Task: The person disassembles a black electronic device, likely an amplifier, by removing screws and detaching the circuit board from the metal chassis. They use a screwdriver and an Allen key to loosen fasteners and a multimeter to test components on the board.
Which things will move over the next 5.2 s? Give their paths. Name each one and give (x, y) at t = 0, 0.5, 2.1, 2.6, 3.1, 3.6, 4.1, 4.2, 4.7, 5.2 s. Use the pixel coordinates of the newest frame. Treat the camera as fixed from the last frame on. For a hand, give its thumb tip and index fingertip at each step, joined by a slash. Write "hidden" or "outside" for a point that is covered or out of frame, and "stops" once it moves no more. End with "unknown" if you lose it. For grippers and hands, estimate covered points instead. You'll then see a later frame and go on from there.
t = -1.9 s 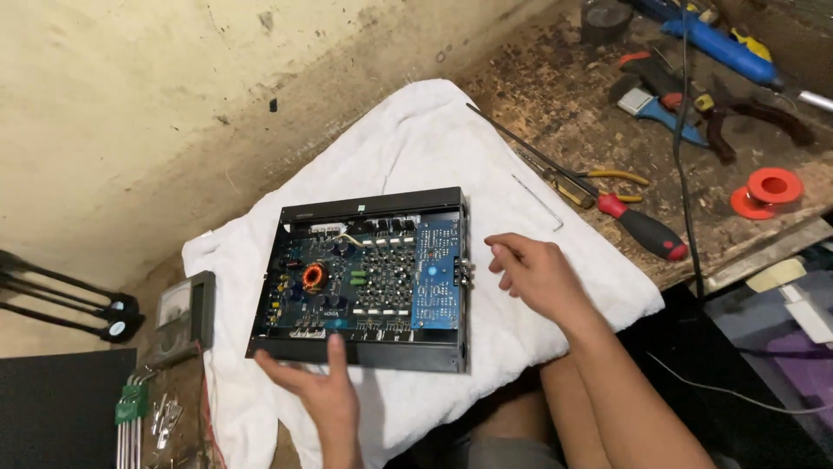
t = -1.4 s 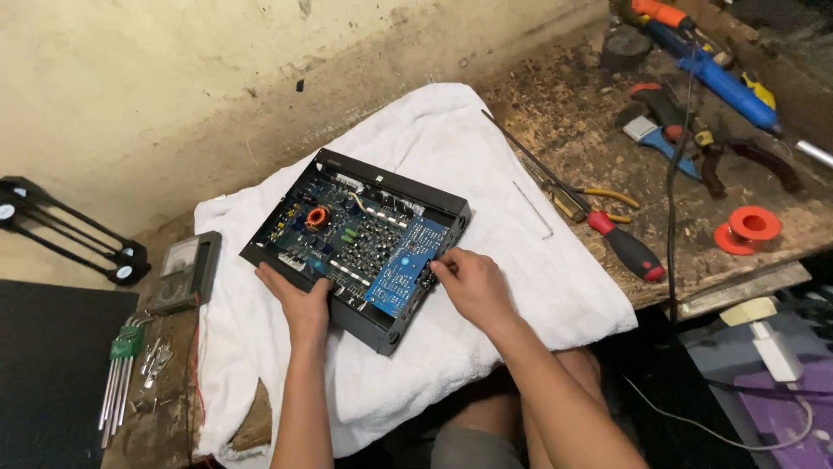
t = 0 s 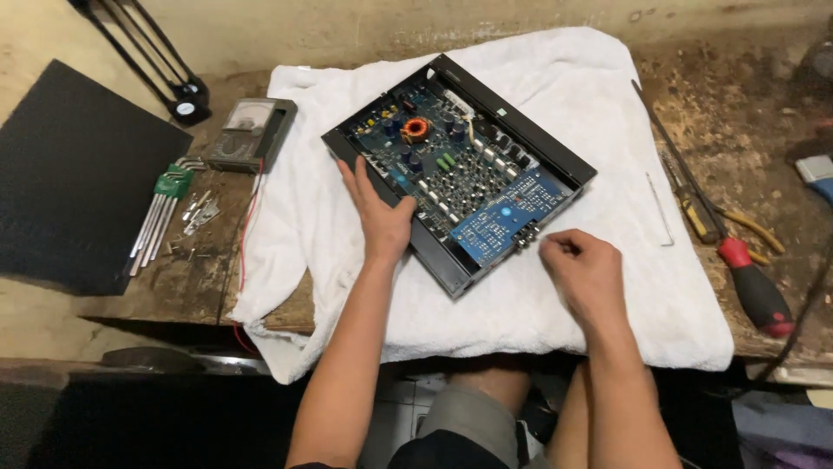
long screwdriver with red and black handle: (716, 221) hidden (702, 211) (648, 306) (607, 378) (575, 434) (580, 442) (584, 444) (604, 424) (612, 402)
left hand: (409, 205)/(359, 159) (415, 268)/(432, 264) unknown
right hand: (544, 247)/(546, 242) (423, 277)/(409, 264) (724, 277)/(753, 258) unknown

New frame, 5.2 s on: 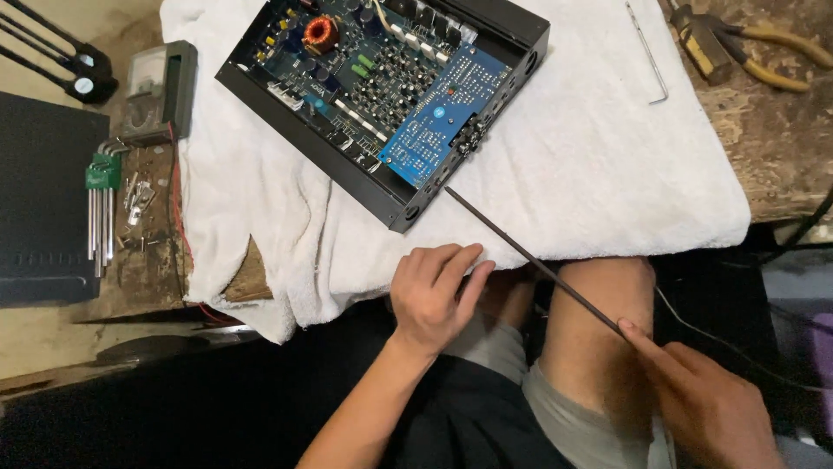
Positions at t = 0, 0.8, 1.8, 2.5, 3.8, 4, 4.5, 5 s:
long screwdriver with red and black handle: (599, 315) (602, 342) (596, 324) (587, 315) (591, 321) (586, 322) (588, 306) (578, 314)
left hand: (489, 260)/(476, 248) (440, 218)/(452, 221) (427, 226)/(451, 207) (415, 202)/(409, 199) (413, 209)/(409, 192) (417, 209)/(408, 191) (410, 207)/(405, 191) (402, 222)/(390, 198)
right hand: (661, 377)/(625, 321) (654, 423)/(633, 357) (644, 400)/(630, 338) (644, 379)/(616, 322) (638, 381)/(624, 335) (604, 360)/(615, 340) (593, 319)/(598, 307) (563, 311)/(570, 303)

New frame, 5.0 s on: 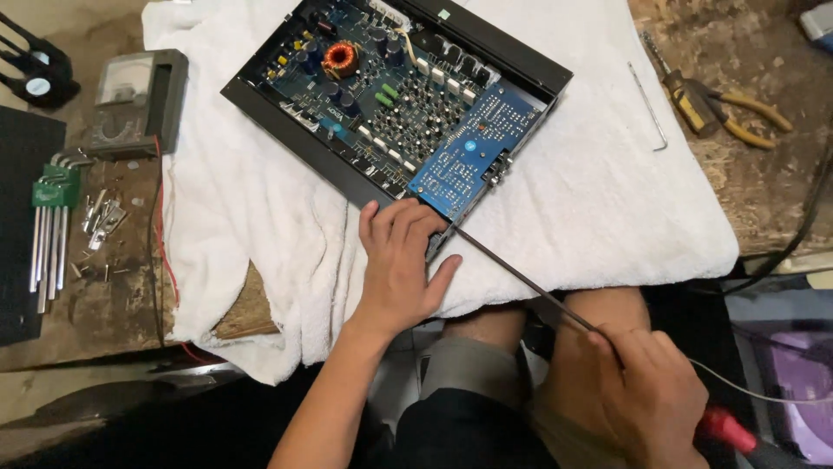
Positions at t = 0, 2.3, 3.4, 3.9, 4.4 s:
long screwdriver with red and black handle: (609, 343) (742, 384) hidden (582, 326) hidden
left hand: (456, 254)/(443, 230) (109, 246)/(100, 259) (104, 255)/(99, 254) (442, 226)/(458, 219) (556, 226)/(562, 220)
right hand: (596, 341)/(598, 332) outside/(770, 365) unknown

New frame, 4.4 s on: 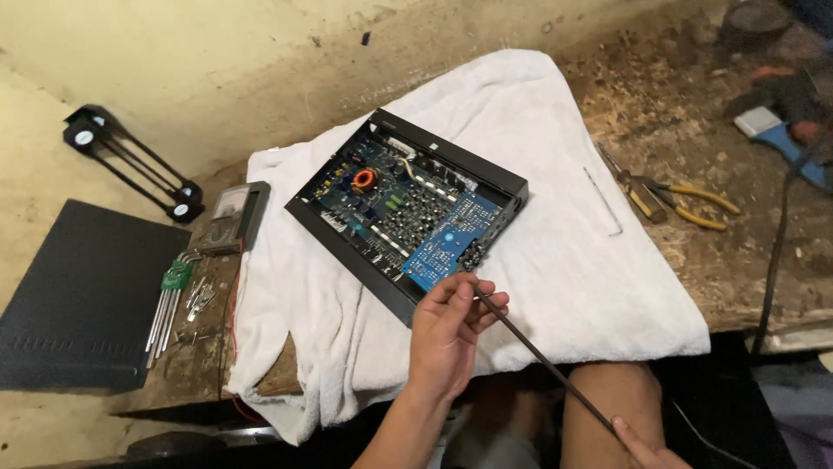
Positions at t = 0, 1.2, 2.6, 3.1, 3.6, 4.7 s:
open black amplifier with circuit boards: (406, 215) (415, 207) (387, 201) (365, 218) (385, 221) (402, 216)
long screwdriver with red and black handle: hidden (643, 319) (698, 328) (715, 309) (658, 204) (695, 345)
left hand: (467, 285)/(476, 282) (509, 214)/(511, 201) (498, 215)/(501, 198) (439, 207)/(439, 174) (373, 311)/(357, 259) (402, 280)/(344, 255)

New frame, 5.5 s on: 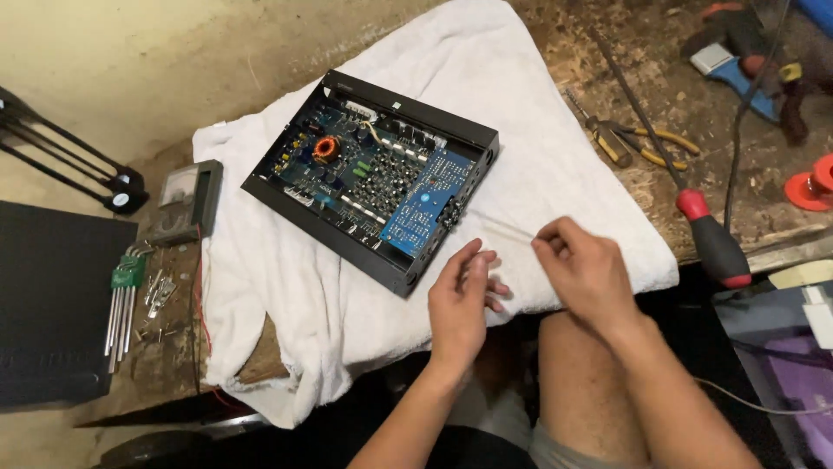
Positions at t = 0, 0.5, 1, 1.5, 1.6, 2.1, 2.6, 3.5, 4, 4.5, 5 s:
thin silver Allen key: (505, 228) (502, 252) (504, 249) (490, 243) (486, 242) (493, 241) (494, 246) (492, 246) (487, 245) (477, 245) (470, 238)
left hand: (479, 261)/(479, 247) (474, 241)/(480, 236) (475, 238)/(484, 235) (471, 239)/(483, 237) (473, 237)/(484, 237) (479, 232)/(490, 231) (476, 231)/(488, 228) (476, 237)/(492, 235) (473, 241)/(486, 240) (465, 239)/(480, 233) (461, 234)/(466, 227)
right hand: (540, 242)/(543, 237) (512, 267)/(516, 262) (513, 265)/(515, 265) (510, 266)/(511, 263) (507, 266)/(503, 264) (515, 251)/(516, 276) (517, 252)/(527, 268) (521, 255)/(518, 282) (510, 259)/(516, 264) (484, 259)/(494, 263) (482, 260)/(493, 266)

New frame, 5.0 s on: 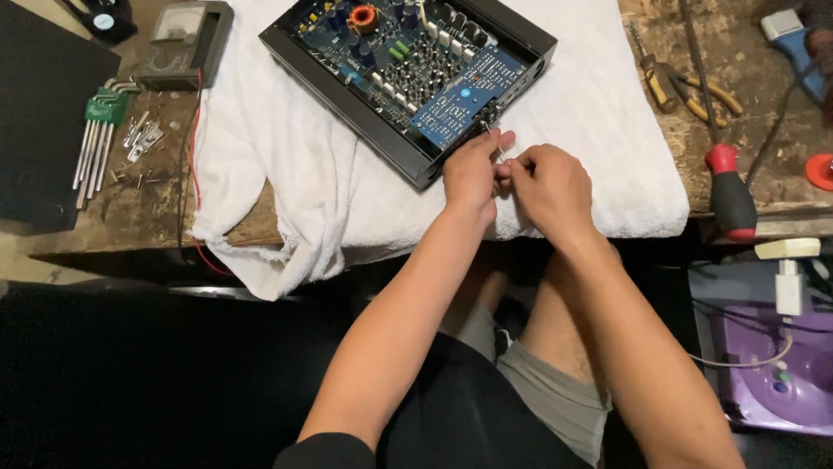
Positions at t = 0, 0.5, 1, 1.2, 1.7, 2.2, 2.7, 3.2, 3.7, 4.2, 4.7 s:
thin silver Allen key: (498, 147) (506, 152) (525, 145) (514, 135) (520, 145) (520, 152) (517, 144) (509, 144) stops
left hand: (496, 134)/(500, 132) (497, 139)/(497, 137) (501, 139)/(511, 142) (514, 136)/(519, 140) (511, 133)/(512, 134) (506, 133)/(512, 133) (495, 127)/(504, 128) (495, 128)/(504, 128) (494, 130)/(502, 129) stops
right hand: (513, 164)/(520, 174) (516, 171)/(532, 175) (541, 168)/(545, 168) (527, 154)/(530, 156) (531, 150)/(528, 162) (539, 169)/(548, 177) (530, 160)/(520, 180) (524, 163)/(528, 169) (524, 159)/(530, 163) (518, 156)/(526, 160) (515, 162)/(536, 160)

